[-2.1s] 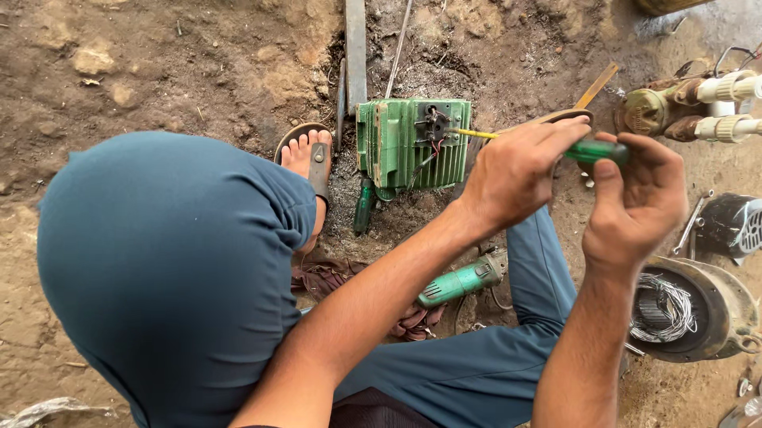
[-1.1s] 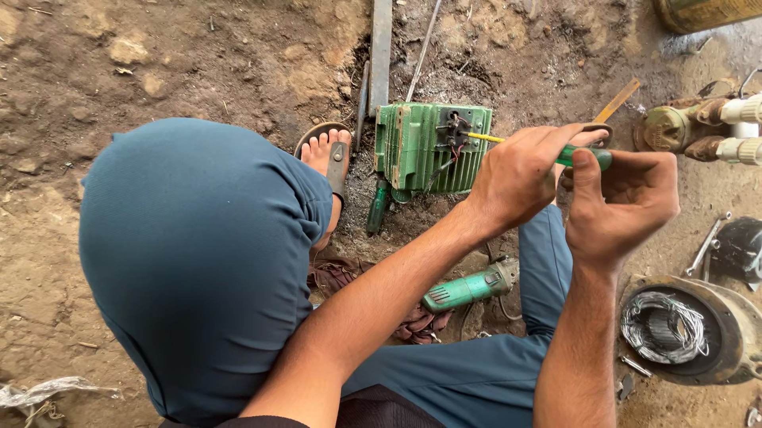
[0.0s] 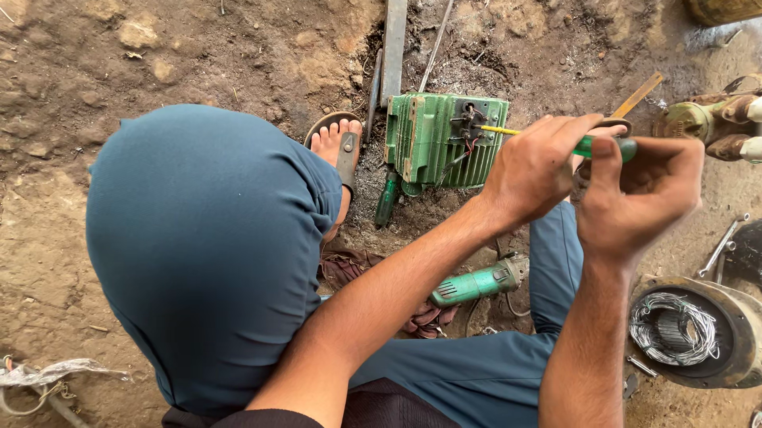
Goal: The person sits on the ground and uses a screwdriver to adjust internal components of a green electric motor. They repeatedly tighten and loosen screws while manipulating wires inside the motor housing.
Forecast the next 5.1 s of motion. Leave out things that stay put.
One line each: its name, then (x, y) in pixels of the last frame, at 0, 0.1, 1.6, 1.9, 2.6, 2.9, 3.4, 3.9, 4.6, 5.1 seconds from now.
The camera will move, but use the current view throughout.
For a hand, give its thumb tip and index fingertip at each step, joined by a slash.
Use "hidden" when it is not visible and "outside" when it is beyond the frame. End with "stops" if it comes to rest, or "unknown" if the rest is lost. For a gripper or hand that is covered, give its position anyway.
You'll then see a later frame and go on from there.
green-handled screwdriver with yellow shaft: (569, 141) (569, 136) (544, 111) (542, 124) (551, 121) (551, 120) (551, 131) (551, 130) (553, 127) (576, 138)
left hand: (580, 144)/(605, 114) (573, 140)/(591, 108) (547, 126)/(534, 109) (541, 130)/(543, 101) (548, 138)/(555, 98) (536, 129)/(533, 114) (544, 143)/(552, 124) (541, 136)/(563, 118) (541, 140)/(546, 118) (465, 153)/(484, 100)
right hand: (601, 132)/(631, 151) (599, 127)/(625, 138) (591, 63)/(561, 92) (568, 103)/(574, 102) (585, 121)/(596, 106) (556, 136)/(598, 122) (584, 125)/(600, 140) (572, 145)/(593, 142) (590, 147)/(609, 114) (589, 153)/(591, 121)

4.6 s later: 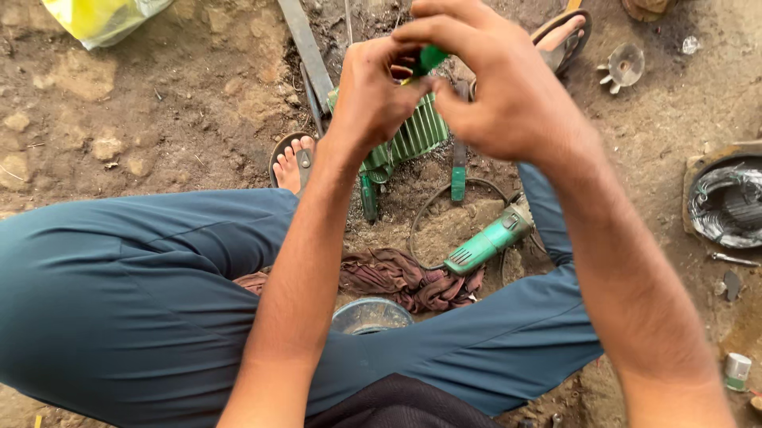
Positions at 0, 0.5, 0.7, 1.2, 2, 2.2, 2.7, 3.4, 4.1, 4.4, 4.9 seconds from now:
green-handled screwdriver with yellow shaft: (423, 63) (438, 64) (455, 73) (439, 65) (446, 66) (476, 64) (484, 80) (460, 80) (446, 74) stops
left hand: (440, 78)/(432, 55) (398, 121)/(388, 64) (389, 118)/(383, 73) (385, 112)/(388, 75) (389, 112)/(388, 77) (381, 106)/(393, 78) (386, 113)/(387, 80) (387, 113)/(387, 81) (388, 112)/(393, 75) stops
right hand: (443, 68)/(430, 30) (461, 72)/(438, 42) (440, 56)/(451, 40) (456, 70)/(437, 36) (433, 54)/(456, 47) (494, 29)/(510, 29) (509, 54)/(523, 52) (467, 56)/(491, 57) (447, 48)/(468, 50) (444, 51)/(466, 53) (457, 55)/(474, 56)

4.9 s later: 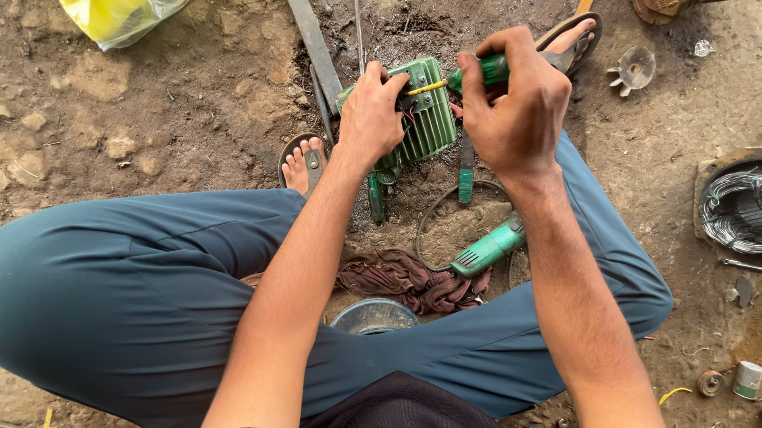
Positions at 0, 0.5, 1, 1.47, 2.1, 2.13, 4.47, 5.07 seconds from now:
green-handled screwdriver with yellow shaft: (454, 81) (456, 80) (459, 82) (436, 60) (444, 77) (444, 76) (488, 144) (457, 137)
black terminal block with wires: (404, 100) (404, 100) (403, 100) (402, 99) (404, 100) (404, 99) hidden (377, 94)
left hand: (398, 114)/(402, 80) (398, 113)/(402, 78) (396, 112)/(401, 79) (395, 113)/(400, 82) (392, 120)/(396, 87) (392, 121)/(395, 87) (386, 91)/(378, 76) (393, 96)/(358, 55)
right hand: (465, 57)/(482, 58) (472, 57)/(489, 62) (475, 54)/(491, 57) (436, 45)/(444, 38) (454, 44)/(463, 41) (454, 46)/(461, 38) (509, 136)/(500, 127) (472, 146)/(468, 135)

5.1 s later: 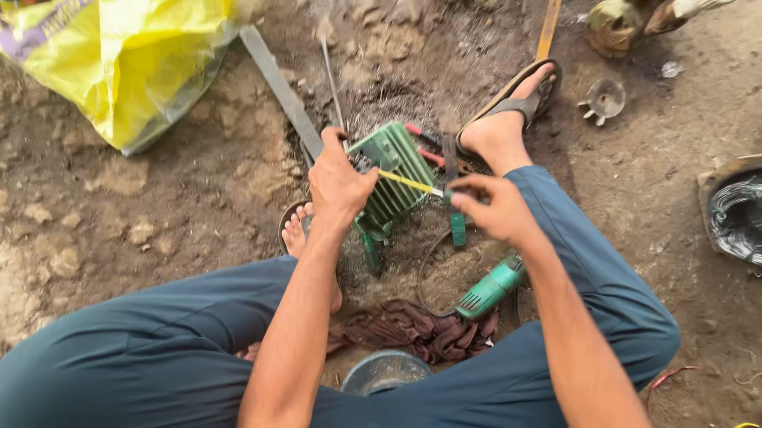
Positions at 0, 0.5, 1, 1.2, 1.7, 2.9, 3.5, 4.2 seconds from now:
green-handled screwdriver with yellow shaft: (441, 193) (429, 199) (422, 210) (421, 227) (450, 219) hidden hidden (421, 252)
black terminal block with wires: (362, 165) (365, 168) (372, 180) (372, 204) (389, 214) (401, 229) (409, 226) (446, 231)
left hand: (376, 165)/(341, 136) (380, 169)/(350, 158) (385, 180)/(358, 172) (387, 197)/(360, 190) (406, 212)/(381, 199) (410, 235)/(400, 215) (413, 228)/(408, 219) (369, 161)/(366, 164)
right hand: (456, 200)/(451, 189) (431, 206)/(443, 207) (421, 214)/(431, 212) (418, 231)/(428, 230) (452, 226)/(459, 239) (416, 214)/(404, 219) (416, 212)/(409, 212) (431, 220)/(437, 211)

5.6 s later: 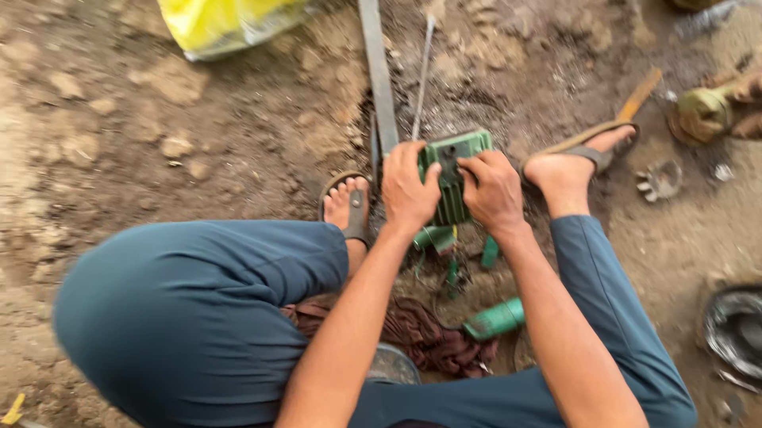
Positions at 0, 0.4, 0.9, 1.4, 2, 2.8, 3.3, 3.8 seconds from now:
green finned electric motor: (452, 175) (448, 170) (441, 152) (433, 148) (448, 170) (448, 180) stops
right hand: (462, 171)/(461, 162) (455, 161)/(460, 152) (435, 142)/(441, 130) (425, 155)/(423, 134) (448, 153)/(448, 137) (458, 170)/(456, 161) (460, 171)/(458, 164) (453, 173)/(460, 174)

